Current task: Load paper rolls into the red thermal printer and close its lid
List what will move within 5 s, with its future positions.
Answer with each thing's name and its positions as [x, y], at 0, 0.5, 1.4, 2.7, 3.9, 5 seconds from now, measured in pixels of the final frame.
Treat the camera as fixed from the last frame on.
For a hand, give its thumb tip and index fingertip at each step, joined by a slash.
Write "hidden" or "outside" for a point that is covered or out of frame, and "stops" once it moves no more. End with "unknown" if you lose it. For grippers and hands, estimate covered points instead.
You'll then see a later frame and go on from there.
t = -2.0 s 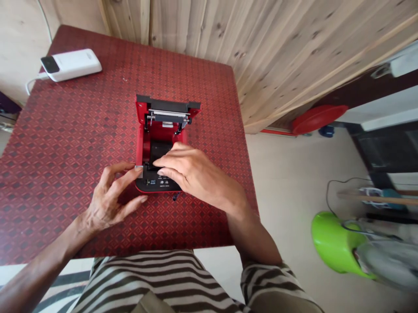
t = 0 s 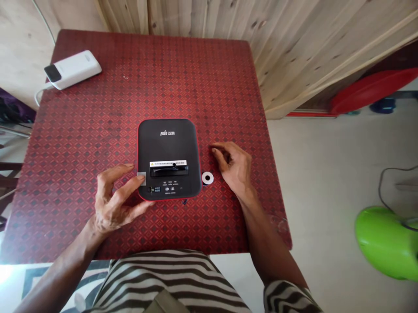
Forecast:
black paper roll with white end: hidden hidden [163, 152] [216, 132] [204, 137] [204, 137]
black paper roll with white end: [207, 178] [207, 178] [207, 178] [207, 178] [205, 161] [162, 155]
right hand: [214, 149]/[209, 147] [214, 148]/[209, 147] [167, 149]/[162, 148] [207, 140]/[212, 127] [205, 172]/[196, 151] [168, 148]/[165, 153]

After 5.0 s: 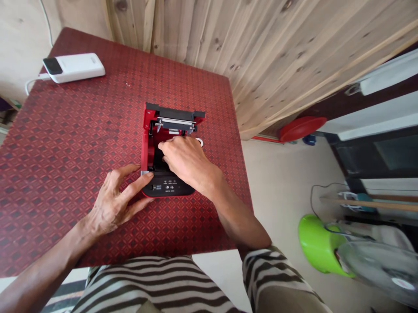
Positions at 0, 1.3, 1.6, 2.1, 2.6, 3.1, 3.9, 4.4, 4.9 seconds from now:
red thermal printer with black hinged lid: [170, 151] [171, 154] [171, 154] [173, 155] [169, 160] [169, 171] stops
black paper roll with white end: [162, 157] [167, 159] [165, 159] hidden hidden hidden hidden hidden [166, 165]
left hand: [146, 195]/[149, 175] [162, 135]/[165, 101] [162, 135]/[167, 101] [161, 178]/[167, 146] [165, 200]/[169, 165] [161, 209]/[134, 157] [150, 218]/[147, 191] [148, 203]/[145, 184] [150, 202]/[145, 185]
right hand: [168, 151]/[163, 157] [163, 176]/[161, 175] [167, 167]/[163, 166] [173, 179]/[163, 181] [187, 178]/[182, 167] [202, 183]/[191, 166] [213, 174]/[195, 168] [209, 162]/[192, 167] [208, 164]/[193, 169]

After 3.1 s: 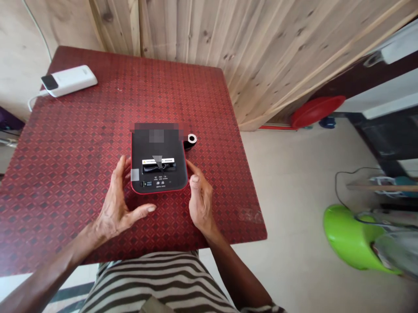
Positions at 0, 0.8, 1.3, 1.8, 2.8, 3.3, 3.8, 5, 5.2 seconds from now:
black paper roll with white end: [191, 141] [191, 141] [191, 141] [191, 141] [191, 141] [191, 141] [191, 141] [157, 155] [150, 155]
black paper roll with white end: hidden hidden hidden [155, 162] [151, 158] [152, 156] [202, 171] hidden hidden
left hand: [154, 205]/[122, 157] [144, 214]/[134, 187] [141, 200]/[134, 182] [143, 199]/[134, 182] [154, 200]/[131, 163] stops
right hand: [192, 176]/[182, 161] [203, 166]/[186, 162] [201, 156]/[186, 162] [200, 157]/[186, 164] [153, 160]/[152, 156] [151, 158]/[149, 153] [199, 178]/[199, 169] [167, 158]/[159, 159] [157, 156]/[154, 161]

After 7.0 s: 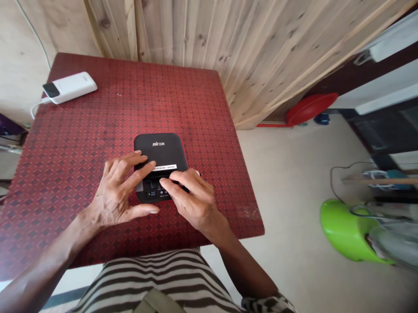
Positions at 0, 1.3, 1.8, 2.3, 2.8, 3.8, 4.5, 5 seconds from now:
red thermal printer with black hinged lid: [161, 165] [155, 158] stops
black paper roll with white end: hidden hidden hidden hidden hidden [151, 160] [149, 162] [204, 130]
left hand: [158, 210]/[156, 165] [156, 201]/[137, 169] [154, 200]/[137, 170] [150, 202]/[133, 174] [146, 201]/[137, 183] [148, 199]/[139, 180] [147, 198]/[142, 178] [146, 196]/[142, 177]
right hand: [171, 185]/[158, 185] [189, 156]/[175, 157] [198, 157]/[182, 156] [190, 192]/[188, 172] [192, 184]/[188, 166] [152, 157]/[149, 159] [150, 155]/[146, 154] [194, 140]/[204, 129]

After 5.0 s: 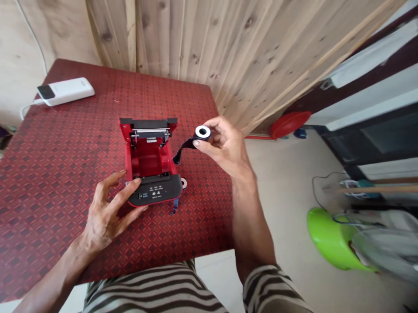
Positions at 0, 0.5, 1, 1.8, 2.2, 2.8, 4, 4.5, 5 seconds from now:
red thermal printer with black hinged lid: [152, 163] [152, 163] [152, 163] [152, 163] [152, 163] [152, 163] [154, 169] stops
black paper roll with white end: [202, 135] [183, 149] stops
black paper roll with white end: [184, 183] [184, 183] [189, 180] [142, 163] [145, 165] [149, 168] hidden hidden hidden
left hand: [141, 202]/[138, 181] [141, 199]/[142, 181] [142, 200]/[142, 179] [145, 205]/[132, 176] [145, 205]/[132, 176] [146, 205]/[133, 176] [157, 207]/[155, 171] [156, 202]/[157, 172] [142, 213]/[131, 187]
right hand: [192, 144]/[201, 134] [178, 156]/[185, 144] [186, 188]/[184, 181] [155, 161]/[151, 166] [150, 159]/[145, 165] [155, 176]/[152, 179] [161, 192]/[148, 188] [176, 180]/[165, 169] [182, 178]/[185, 190]

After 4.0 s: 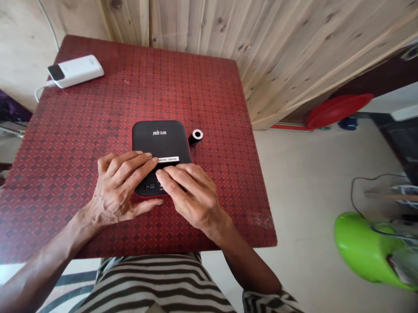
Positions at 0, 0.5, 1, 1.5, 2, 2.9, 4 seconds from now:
black paper roll with white end: hidden hidden hidden hidden hidden [152, 153] [205, 179]
left hand: [162, 198]/[160, 161] [162, 193]/[162, 162] [147, 203]/[135, 177] [145, 196]/[138, 175] [146, 193]/[140, 175] [155, 194]/[138, 161] [153, 189]/[145, 163]
right hand: [166, 184]/[153, 179] [183, 172]/[172, 159] [192, 169]/[194, 182] [192, 168]/[193, 180] [192, 168]/[192, 180] [154, 149]/[151, 153] [199, 184]/[200, 177]

